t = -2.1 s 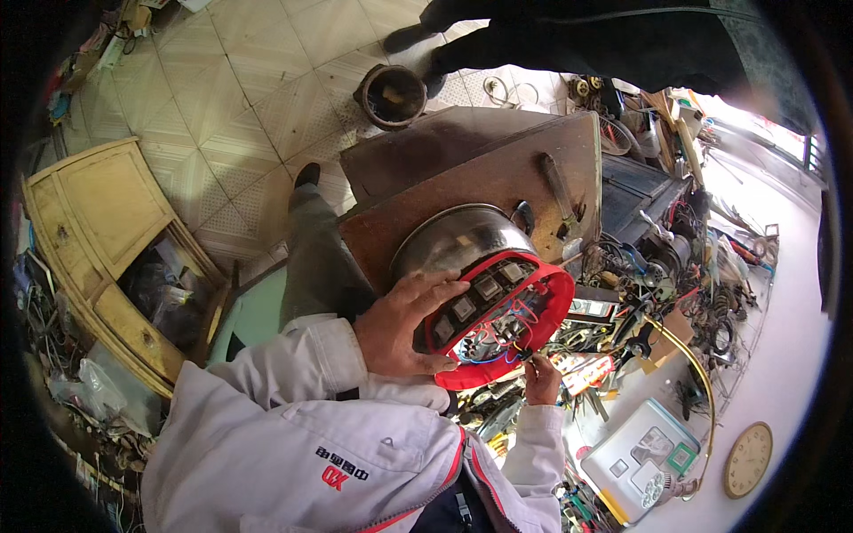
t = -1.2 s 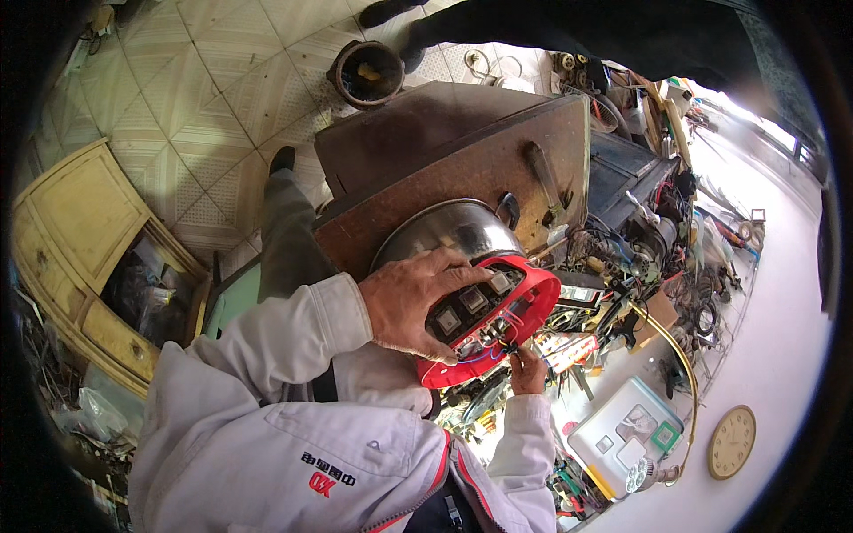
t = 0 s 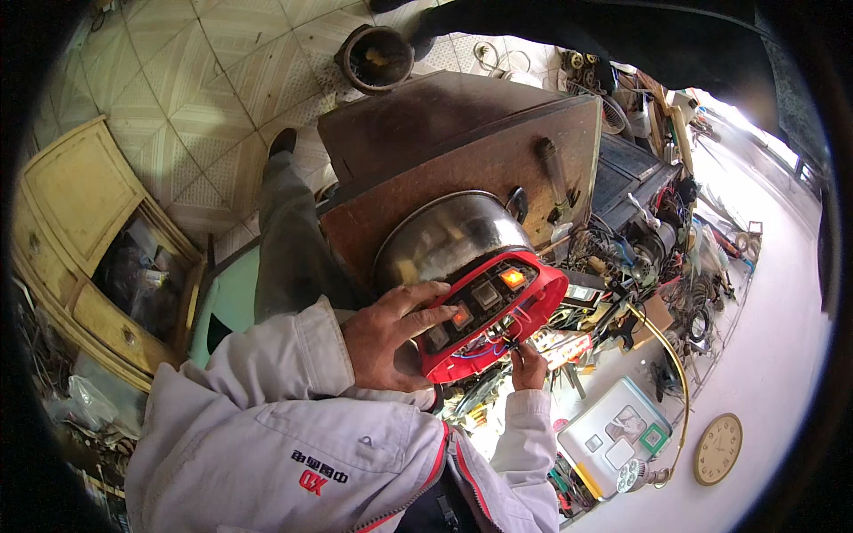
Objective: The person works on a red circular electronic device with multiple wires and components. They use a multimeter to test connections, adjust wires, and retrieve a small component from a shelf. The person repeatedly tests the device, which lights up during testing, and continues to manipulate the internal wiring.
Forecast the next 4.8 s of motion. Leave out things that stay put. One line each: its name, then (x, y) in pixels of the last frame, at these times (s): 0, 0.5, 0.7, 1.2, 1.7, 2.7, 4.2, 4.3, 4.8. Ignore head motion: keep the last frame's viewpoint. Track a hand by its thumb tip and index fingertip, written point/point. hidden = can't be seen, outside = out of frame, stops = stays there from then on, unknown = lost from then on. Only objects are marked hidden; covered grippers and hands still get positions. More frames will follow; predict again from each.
red and steel electric cooking pot: (472, 288) (466, 291) (464, 291) (464, 291) (498, 304) (544, 333) (567, 323) (571, 327) (563, 325)
power cord with plug: (516, 346) (520, 345) (521, 346) (522, 346) (508, 345) (472, 346) stops
left hand: (430, 387)/(457, 309) (412, 387)/(437, 325) (412, 384)/(436, 329) (410, 386)/(429, 328) (442, 384)/(476, 312) (472, 405)/(542, 380) (544, 365)/(586, 288) (555, 373)/(589, 295) (541, 370)/(591, 312)
right hand: (514, 353)/(513, 344) (517, 353)/(517, 344) (517, 353)/(519, 342) (518, 351)/(519, 342) (503, 351)/(505, 341) (465, 347)/(472, 340) stops

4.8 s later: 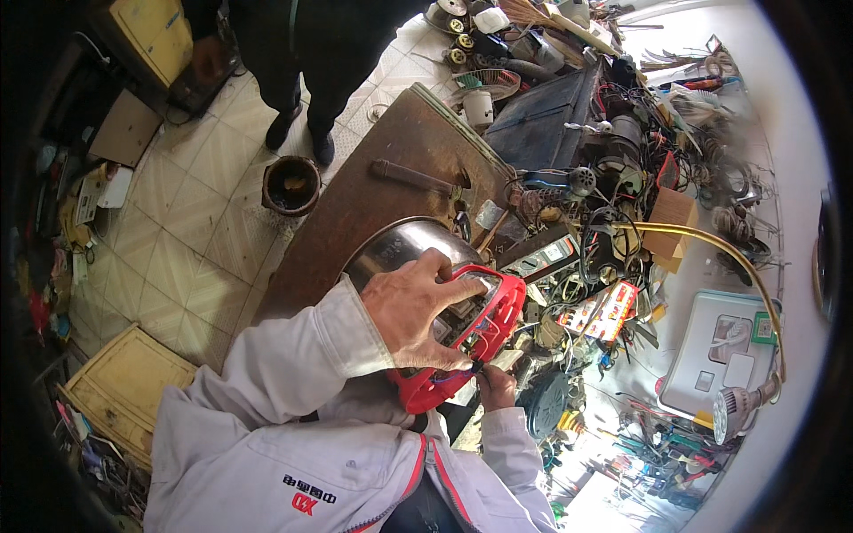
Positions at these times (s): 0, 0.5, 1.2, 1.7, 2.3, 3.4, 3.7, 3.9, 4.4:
red and steel electric cooking pot: (446, 309) (446, 320) (447, 313) (449, 316) (451, 325) (415, 315) (407, 308) (401, 300) (401, 302)
power cord with plug: (481, 372) hidden hidden (481, 368) (479, 364) (469, 342) (463, 341) stops
left hand: (455, 365)/(479, 277) (441, 428)/(446, 312) (449, 410)/(467, 318) (440, 389)/(471, 277) (447, 365)/(456, 272) (362, 286)/(361, 250) (346, 267)/(351, 241) (333, 258)/(338, 237) (337, 262)/(342, 238)
right hand: (477, 375)/(477, 365) (477, 375)/(477, 368) (477, 376)/(477, 370) (477, 372)/(478, 364) (473, 366)/(479, 358) (459, 351)/(469, 331) (454, 349)/(460, 332) stops

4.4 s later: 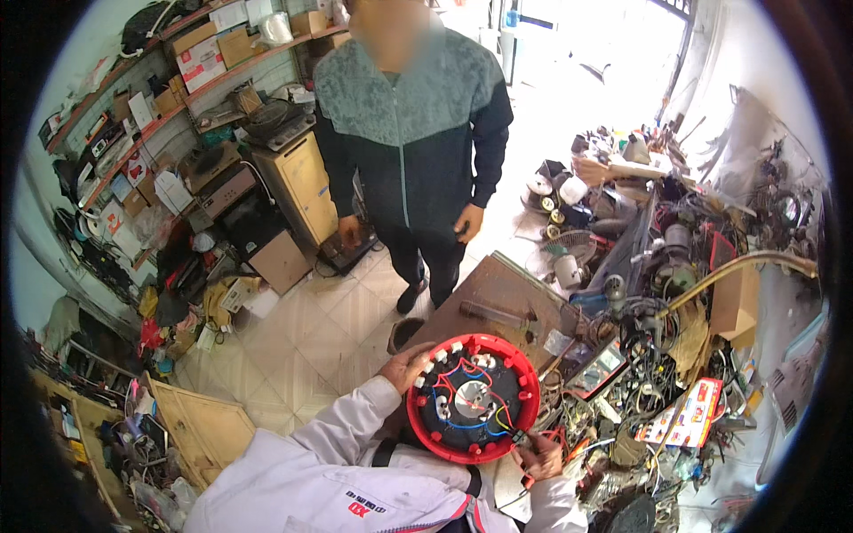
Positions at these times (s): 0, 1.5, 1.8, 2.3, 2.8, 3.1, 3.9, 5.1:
red and steel electric cooking pot: (471, 397) (463, 406) (463, 405) (460, 405) (451, 404) (458, 409) (460, 411) (433, 385)
power cord with plug: (525, 442) (524, 459) (519, 458) (518, 460) (655, 471) hidden hidden hidden
left hand: (425, 356)/(433, 346) (412, 360)/(425, 359) (411, 360)/(422, 360) (409, 358)/(419, 357) (398, 359)/(408, 362) (398, 364)/(411, 364) (410, 380)/(416, 354) (374, 386)/(390, 364)
right hand: (517, 451)/(522, 434) (518, 466)/(526, 452) (513, 467)/(521, 455) (513, 469)/(522, 454) (657, 469)/(660, 472) (590, 477)/(605, 473) (516, 449)/(508, 449) (484, 478)/(485, 480)

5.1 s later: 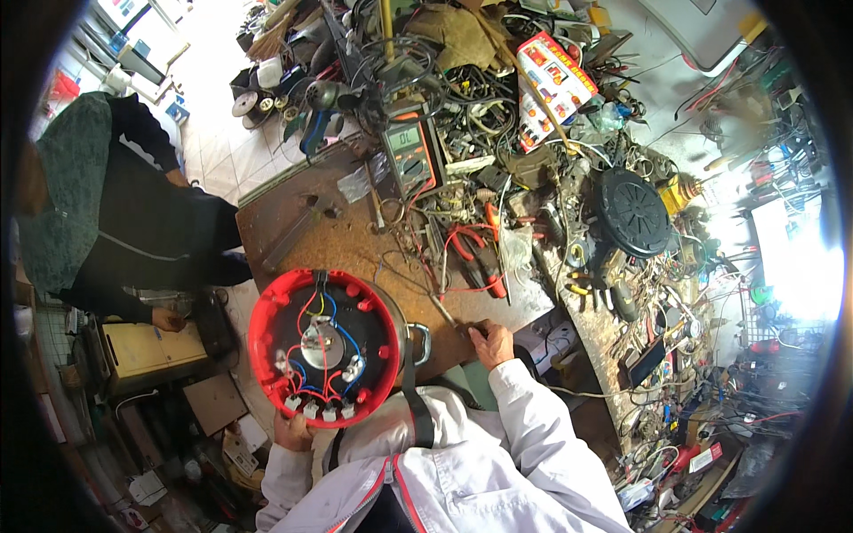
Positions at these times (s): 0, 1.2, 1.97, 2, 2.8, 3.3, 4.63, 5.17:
red and steel electric cooking pot: (328, 346) (339, 320) (343, 319) (341, 320) (336, 325) (333, 331) (348, 326) (348, 326)
red-handled needle-nose pliers: (464, 240) (465, 219) hidden hidden (404, 383) (386, 387) (373, 403) (368, 404)
left hand: (301, 413)/(291, 378) (333, 394)/(326, 375) (348, 389)/(335, 371) (347, 389)/(335, 370) (335, 391)/(332, 370) (343, 398)/(336, 371) (370, 397)/(351, 368) (371, 397)/(352, 369)
right hand: (472, 329)/(477, 326) (468, 239)/(478, 219) (494, 212)/(499, 204) (497, 210)/(503, 201) (419, 399)/(412, 387) (402, 402)/(407, 394) (394, 417)/(367, 398) (390, 421)/(365, 398)

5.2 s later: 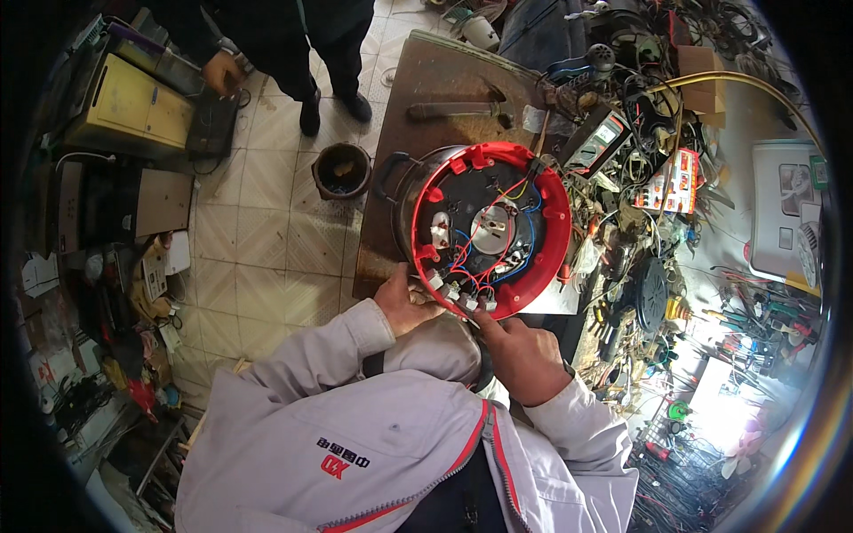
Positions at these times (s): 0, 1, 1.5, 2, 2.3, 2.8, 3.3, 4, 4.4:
red and steel electric cooking pot: (484, 232) (484, 230) (486, 227) (488, 231) (504, 224) stops
red-handled needle-nose pliers: (472, 317) (467, 307) (489, 314) (533, 314) (553, 312) (545, 312) (532, 309) (583, 254) hidden
left hand: (443, 307)/(430, 267) (449, 304)/(433, 273) (444, 301)/(432, 267) (431, 299)/(409, 290) (447, 302)/(430, 292) (438, 298)/(424, 287) (440, 296)/(414, 283) (444, 286)/(427, 273) (426, 290)/(415, 279)
right hand: (498, 344)/(480, 311) (496, 332)/(481, 310) (493, 334)/(487, 303) (506, 326)/(506, 295) (521, 322)/(520, 298) (516, 316)/(512, 296) (520, 312)/(515, 293) (575, 253)/(575, 248) (599, 240)/(596, 241)

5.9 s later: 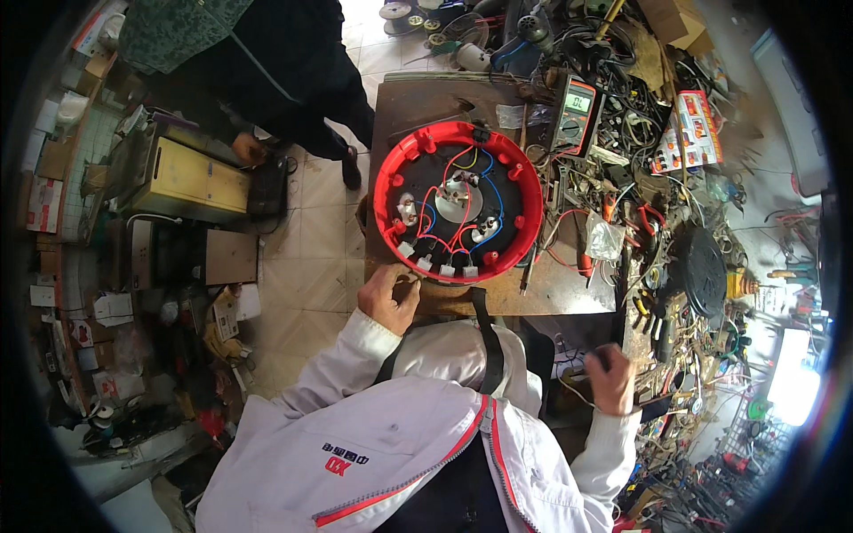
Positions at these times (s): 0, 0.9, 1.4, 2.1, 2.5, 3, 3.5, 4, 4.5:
red and steel electric cooking pot: (457, 204) (457, 204) (457, 204) (457, 204) (457, 204) (457, 204) (457, 204) (448, 217) (438, 206)
dark-handled screwdriver: hidden (495, 329) (471, 306) (465, 303) (472, 298) (498, 325) (563, 335) (525, 259) (508, 256)
small white rocker switch: (424, 264) (424, 264) (424, 264) (424, 264) (420, 265) (373, 221) (482, 149) stops
left hand: (416, 284)/(407, 271) (418, 280)/(412, 267) (432, 284)/(415, 262) (429, 280)/(409, 262) (425, 280)/(409, 267) (381, 221)/(372, 210) (450, 115)/(431, 107) (379, 177)/(372, 161) (371, 157)/(364, 142)
right hand: (586, 356)/(592, 352) (494, 346)/(505, 337) (478, 333)/(485, 321) (487, 326)/(488, 322) (490, 317)/(502, 305) (504, 334)/(513, 325) (567, 338)/(567, 339) (561, 264)/(569, 256) (494, 441)/(498, 446)

